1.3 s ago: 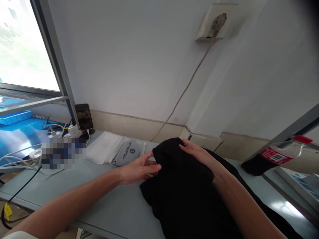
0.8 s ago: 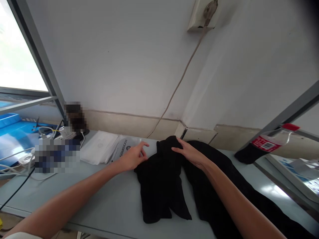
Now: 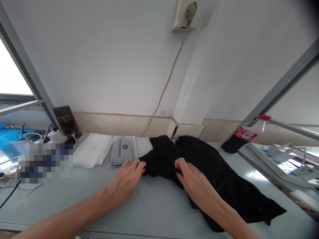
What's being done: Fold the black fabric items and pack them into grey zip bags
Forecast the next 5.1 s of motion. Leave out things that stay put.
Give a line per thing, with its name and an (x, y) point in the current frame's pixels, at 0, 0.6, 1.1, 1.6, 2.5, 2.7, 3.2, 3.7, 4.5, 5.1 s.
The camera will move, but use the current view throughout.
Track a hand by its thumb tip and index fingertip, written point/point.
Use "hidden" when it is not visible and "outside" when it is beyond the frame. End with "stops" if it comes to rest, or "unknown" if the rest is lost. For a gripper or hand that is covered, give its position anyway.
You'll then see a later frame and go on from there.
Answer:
black fabric balaclava: (161, 159) (165, 195) (160, 189) (154, 180) (154, 176) (154, 176) (153, 182) (158, 181) (155, 164) (158, 160)
left hand: (140, 170)/(144, 170) (133, 188)/(145, 186) (151, 157)/(146, 157) (144, 157)/(143, 147) (151, 135)/(149, 135) (148, 142)/(146, 140) (145, 164)/(145, 164) (149, 193)/(150, 176) (149, 190)/(149, 176) (162, 195)/(155, 168)
right hand: (180, 174)/(176, 175) (189, 186)/(183, 189) (167, 151)/(168, 148) (165, 142)/(172, 142) (169, 138)/(170, 140) (173, 146)/(171, 145) (164, 168)/(164, 171) (163, 177)/(157, 164) (173, 187)/(165, 179) (164, 146)/(164, 151)

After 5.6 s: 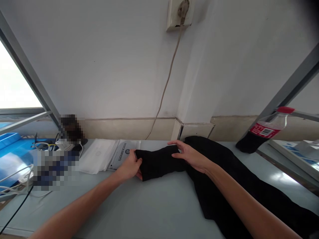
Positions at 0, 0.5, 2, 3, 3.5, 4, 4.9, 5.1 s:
black fabric balaclava: (159, 163) (157, 165) (166, 184) (176, 200) (179, 205) (157, 155) (164, 154) (163, 156)
grey ROCKBROS zip bag: (98, 155) (98, 155) (137, 181) (148, 169) (150, 179) (135, 150) (148, 163) (145, 164)
left hand: (144, 156)/(141, 153) (151, 167)/(154, 161) (146, 167)/(144, 169) (146, 152)/(145, 143) (154, 164)/(155, 163) (137, 144)/(135, 147) (142, 149)/(147, 155) (139, 146)/(145, 155)
right hand: (172, 153)/(168, 144) (161, 166)/(154, 154) (158, 163)/(154, 158) (154, 170)/(148, 168) (150, 175)/(144, 170) (164, 149)/(163, 151) (164, 151)/(165, 155) (159, 159)/(157, 158)

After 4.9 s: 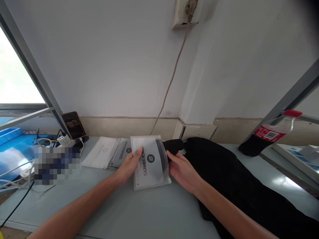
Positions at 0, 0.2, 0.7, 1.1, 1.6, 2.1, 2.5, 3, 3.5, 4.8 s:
black fabric balaclava: (165, 154) (165, 156) (163, 163) (167, 164) (170, 175) (171, 175) (171, 174) (161, 180) (154, 167) hidden
grey ROCKBROS zip bag: (150, 162) (146, 163) (147, 171) (148, 170) (151, 177) (151, 174) (153, 176) (153, 179) (151, 166) (153, 181)
left hand: (143, 148)/(148, 154) (140, 145)/(146, 154) (141, 147)/(147, 155) (140, 146)/(148, 154) (147, 151)/(154, 161) (144, 149)/(153, 158) (147, 153)/(156, 162) (151, 158)/(155, 163) (151, 157)/(152, 157) (143, 174)/(136, 170)
right hand: (165, 150)/(166, 155) (160, 159)/(158, 158) (157, 173)/(152, 163) (156, 171)/(154, 153) (155, 181)/(149, 170) (157, 183)/(150, 168) (158, 178)/(153, 169) (156, 170)/(152, 169) (161, 155)/(159, 153) (164, 168)/(165, 169)

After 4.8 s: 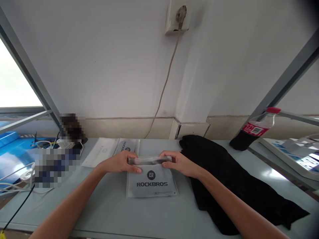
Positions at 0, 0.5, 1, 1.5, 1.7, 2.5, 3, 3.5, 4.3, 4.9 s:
grey ROCKBROS zip bag: (152, 177) (152, 180) (151, 183) (158, 181) (151, 200) (156, 185) (160, 147) (139, 154) (144, 180) (132, 146)
left hand: (142, 171)/(135, 168) (144, 163)/(142, 165) (145, 160)/(140, 164) (147, 163)/(147, 160) (155, 170)/(150, 172) (148, 161)/(143, 167) (137, 142)/(141, 149) (132, 139)/(134, 144) (144, 149)/(138, 160) (128, 137)/(124, 133)
right hand: (161, 164)/(163, 166) (162, 164)/(160, 163) (160, 170)/(171, 173) (159, 157)/(162, 160) (152, 170)/(156, 167) (162, 151)/(165, 158) (179, 141)/(179, 146) (151, 173)/(150, 173) (153, 160)/(148, 160) (154, 157)/(152, 163)

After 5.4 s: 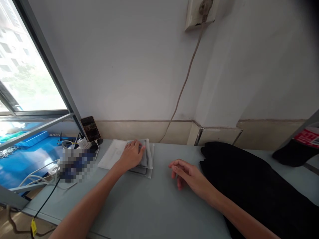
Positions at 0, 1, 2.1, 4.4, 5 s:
black fabric balaclava: (254, 189) (254, 189) (254, 189) (270, 201) (263, 203)
left hand: (144, 146)/(142, 145) (150, 154)/(148, 144) (150, 155)/(149, 145) (148, 154)/(149, 148) (178, 194)/(175, 157)
right hand: (171, 164)/(170, 170) (170, 168)/(171, 177) (169, 168)/(170, 176) (243, 142)/(247, 145) (213, 168)/(213, 169)

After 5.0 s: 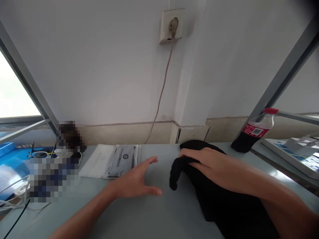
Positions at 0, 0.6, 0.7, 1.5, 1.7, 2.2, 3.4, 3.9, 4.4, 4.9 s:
black fabric balaclava: (219, 186) (200, 185) (199, 184) (164, 176) (173, 188) (169, 200) (167, 193) (170, 196) (168, 194) (170, 197)
left hand: (160, 192)/(158, 157) (174, 211)/(182, 182) (171, 199)/(177, 179) (164, 222)/(162, 192) (147, 213)/(164, 204) (165, 185)/(166, 180) (162, 174)/(159, 162) (151, 156)/(149, 151) (157, 175)/(158, 171) (160, 197)/(159, 193)
right hand: (186, 164)/(187, 164) (188, 137)/(181, 134) (184, 137)/(180, 135) (181, 186)/(185, 185) (196, 196)/(204, 197) (176, 169)/(171, 169) (176, 162)/(182, 170) (175, 157)/(174, 155) (190, 170)/(188, 169) (175, 181)/(169, 170)

